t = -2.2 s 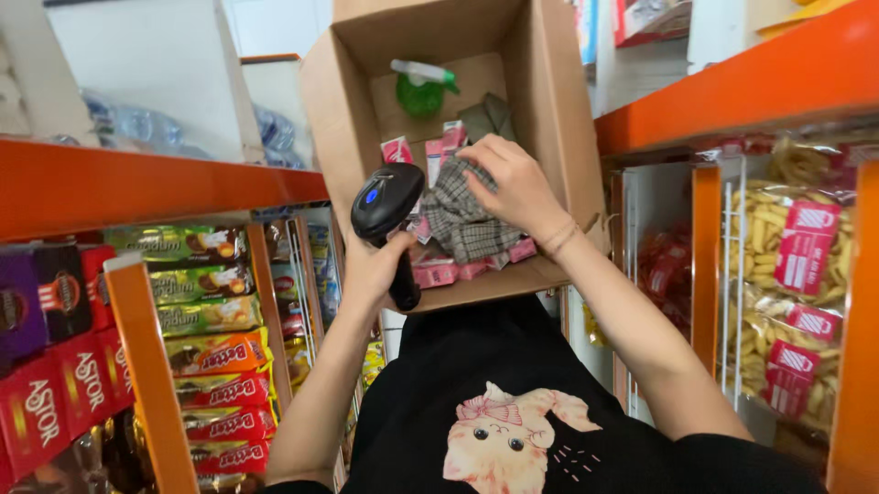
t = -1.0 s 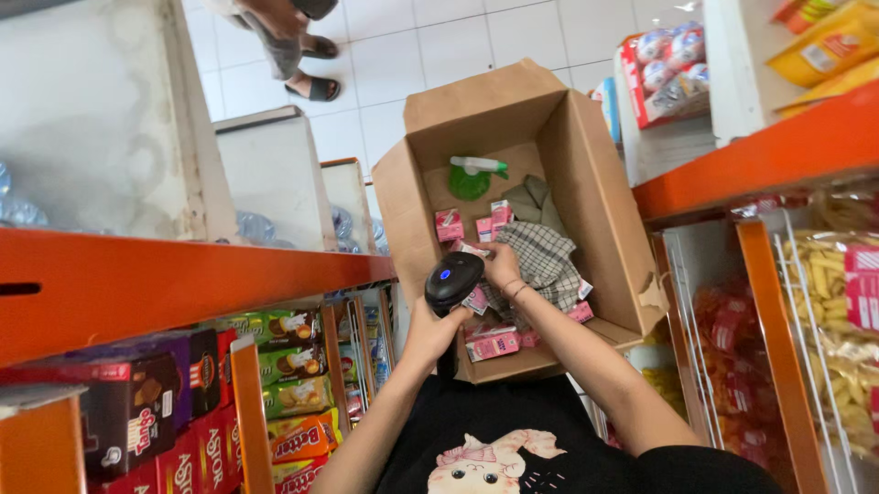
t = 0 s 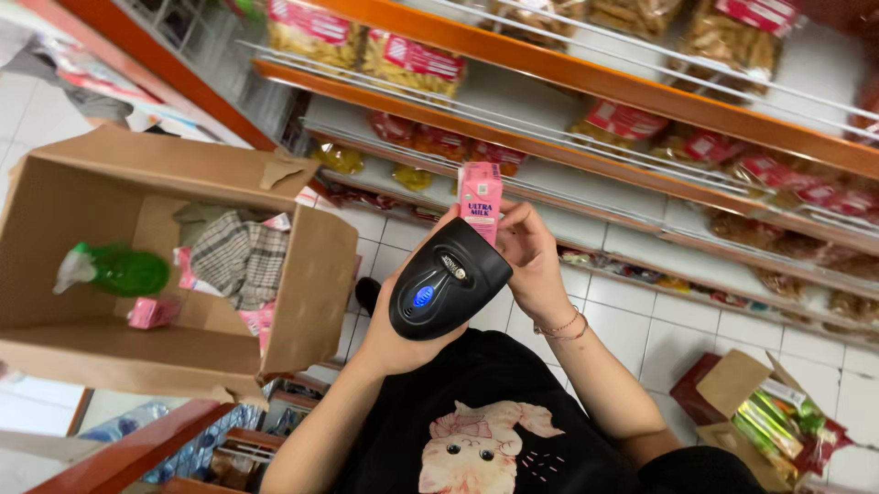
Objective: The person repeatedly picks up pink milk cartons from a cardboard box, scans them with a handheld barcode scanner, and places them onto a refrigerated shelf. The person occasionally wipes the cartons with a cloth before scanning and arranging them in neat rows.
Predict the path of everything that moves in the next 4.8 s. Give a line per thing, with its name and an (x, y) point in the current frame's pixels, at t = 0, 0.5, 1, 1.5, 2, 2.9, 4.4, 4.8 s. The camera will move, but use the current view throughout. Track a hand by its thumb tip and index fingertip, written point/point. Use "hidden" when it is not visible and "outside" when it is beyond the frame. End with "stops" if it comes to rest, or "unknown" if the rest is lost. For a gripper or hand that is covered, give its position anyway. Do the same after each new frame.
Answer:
black barcode scanner: (448, 281) (540, 292) (524, 282) (396, 235) (299, 40) outside outside outside
pink Ultra Milk carton: (479, 200) (609, 208) (588, 190) (495, 144) outside outside outside outside
left hand: (468, 316)/(449, 215) (537, 320)/(543, 284) (526, 311)/(526, 276) (407, 272)/(403, 191) (307, 91)/outside outside outside outside
right hand: (482, 255)/(497, 222) (611, 254)/(632, 178) (590, 237)/(617, 156) (507, 146)/(529, 51) outside unknown

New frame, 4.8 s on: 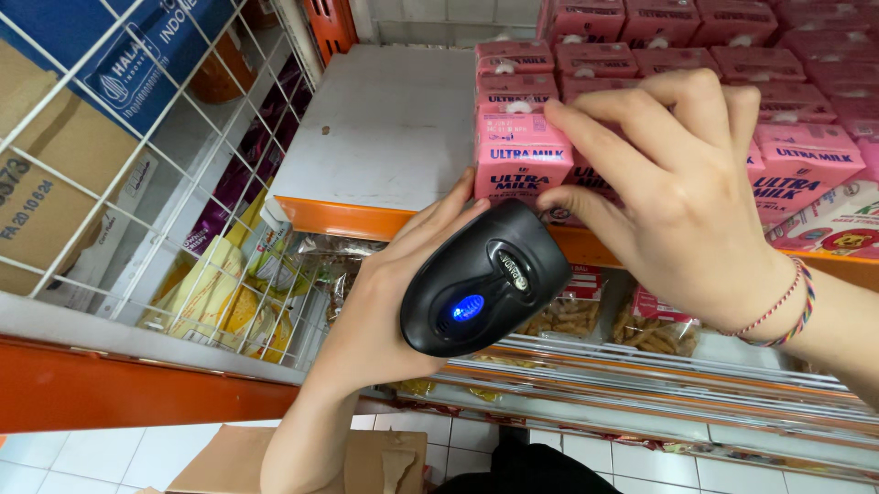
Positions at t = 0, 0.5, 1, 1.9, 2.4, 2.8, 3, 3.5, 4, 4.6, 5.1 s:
black barcode scanner: (483, 280) (475, 266) (373, 407) outside outside outside outside outside outside (600, 456) (578, 320)
pink Ultra Milk carton: (522, 159) (438, 106) stops
pink Ultra Milk carton: hidden hidden hidden outside outside outside outside (586, 484) (706, 476) (780, 391) (776, 193)
left hand: (468, 336)/(480, 198) (465, 309)/(472, 198) (392, 443)/(376, 368) outside outside outside outside outside outside (588, 429)/(602, 394) (556, 324)/(565, 283)
right hand: (548, 205)/(557, 113) (541, 209)/(541, 149) (474, 366)/(471, 332) outside outside outside (407, 473)/(378, 464) (612, 458)/(565, 419) (733, 464)/(682, 405) (723, 406)/(807, 359) (716, 229)/(803, 153)

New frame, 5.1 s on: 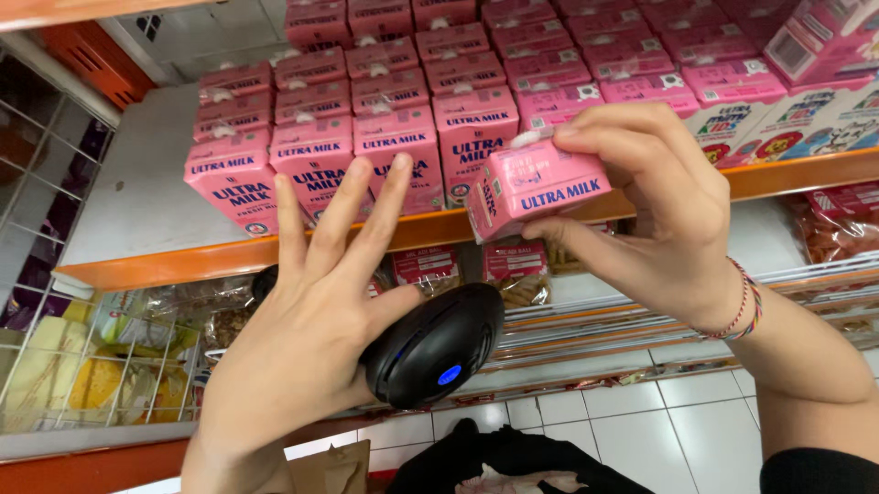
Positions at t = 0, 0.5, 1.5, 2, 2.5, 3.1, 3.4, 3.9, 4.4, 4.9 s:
black barcode scanner: (434, 346) (417, 288) (413, 280) (412, 274) (460, 374) outside outside outside outside outside
pink Ultra Milk carton: (538, 188) (491, 132) (486, 119) (484, 131) (480, 137) stops
left hand: (417, 356)/(410, 313) (375, 305)/(389, 254) (365, 300)/(375, 247) (380, 300)/(385, 240) (419, 371)/(434, 327) outside outside outside outside outside
right hand: (530, 221)/(565, 137) (491, 170)/(499, 67) (469, 145)/(479, 36) (474, 152)/(480, 55) (504, 243)/(527, 157) (444, 487)/(421, 451) outside outside outside outside

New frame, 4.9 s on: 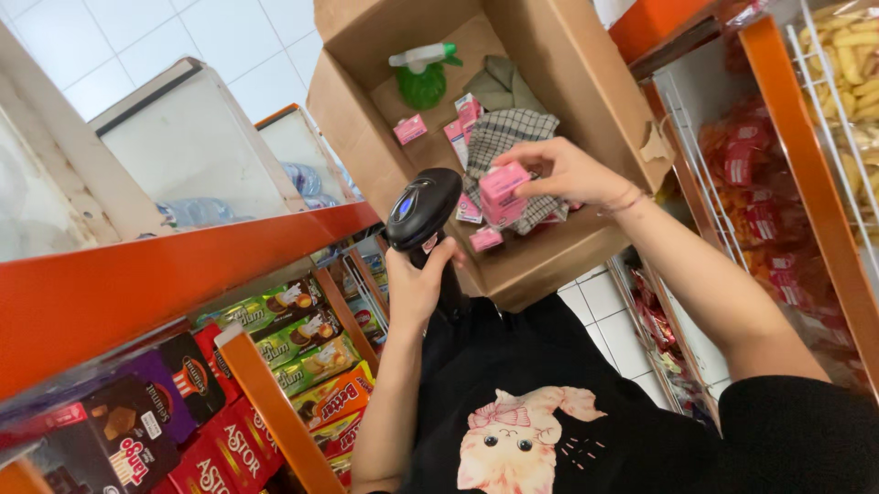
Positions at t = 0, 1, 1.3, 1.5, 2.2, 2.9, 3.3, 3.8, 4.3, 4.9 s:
black barcode scanner: (423, 213) (797, 433) (784, 414) (834, 388) hidden hidden hidden hidden hidden hidden
pink Ultra Milk carton: (504, 193) (856, 304) outside outside hidden hidden hidden hidden hidden hidden
left hand: (450, 241)/(447, 240) (784, 467)/(807, 426) (792, 460)/(789, 398) (841, 419)/(863, 361) unknown
right hand: (523, 197)/(502, 167) outside outside outside unknown

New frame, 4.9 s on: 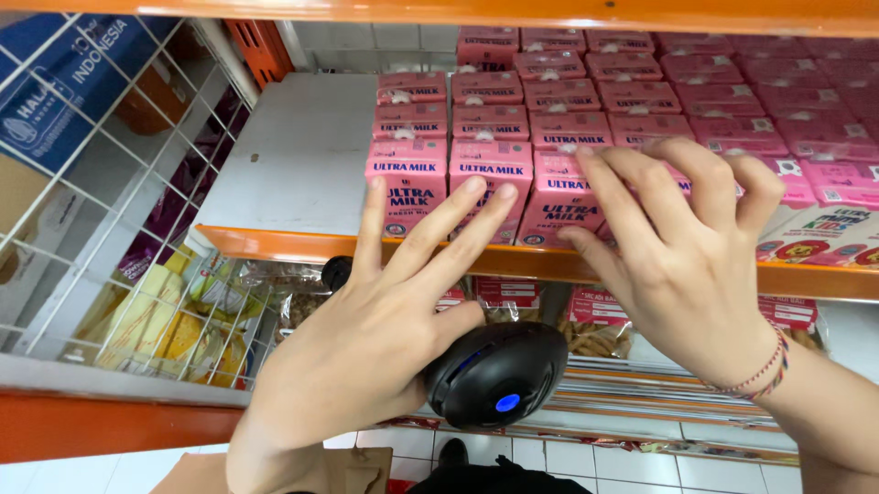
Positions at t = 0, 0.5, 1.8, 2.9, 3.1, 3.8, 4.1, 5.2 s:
black barcode scanner: (496, 375) outside outside outside outside outside outside (340, 307)
pink Ultra Milk carton: (564, 199) (537, 178) stops
pink Ultra Milk carton: hidden hidden hidden outside outside outside outside (507, 243)
left hand: (434, 355)/(453, 335) outside outside outside outside outside outside (347, 313)/(369, 241)
right hand: (572, 235)/(588, 156) (550, 451)/(554, 416) outside outside outside outside/(508, 449) outside/(523, 454) (526, 271)/(522, 178)

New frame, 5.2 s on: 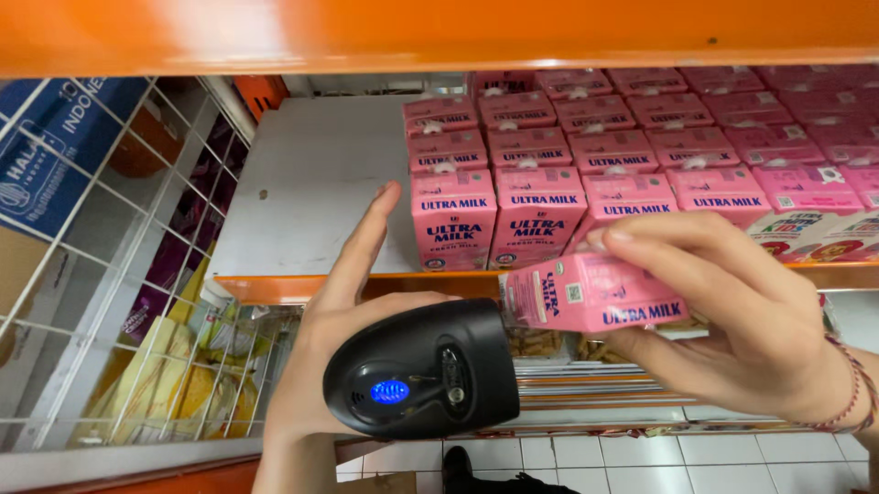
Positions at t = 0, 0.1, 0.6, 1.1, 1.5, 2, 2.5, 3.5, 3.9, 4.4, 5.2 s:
black barcode scanner: (423, 370) (425, 363) (426, 356) (426, 360) (436, 364) (433, 363) outside outside outside outside outside
pink Ultra Milk carton: (597, 294) (584, 258) (542, 224) (516, 202) (521, 201) (498, 212) (498, 212) hidden hidden hidden hidden
left hand: (430, 376)/(443, 296) (435, 367)/(452, 285) (433, 354)/(457, 273) (427, 385)/(456, 285) (433, 381)/(467, 287) (445, 373)/(456, 279) outside/(465, 480) outside outside outside outside
right hand: (613, 317)/(621, 232) (604, 292)/(608, 195) (562, 265)/(544, 163) (537, 234)/(516, 147) (540, 230)/(523, 142) (526, 246)/(524, 170) (552, 468)/(550, 435) outside outside outside outside

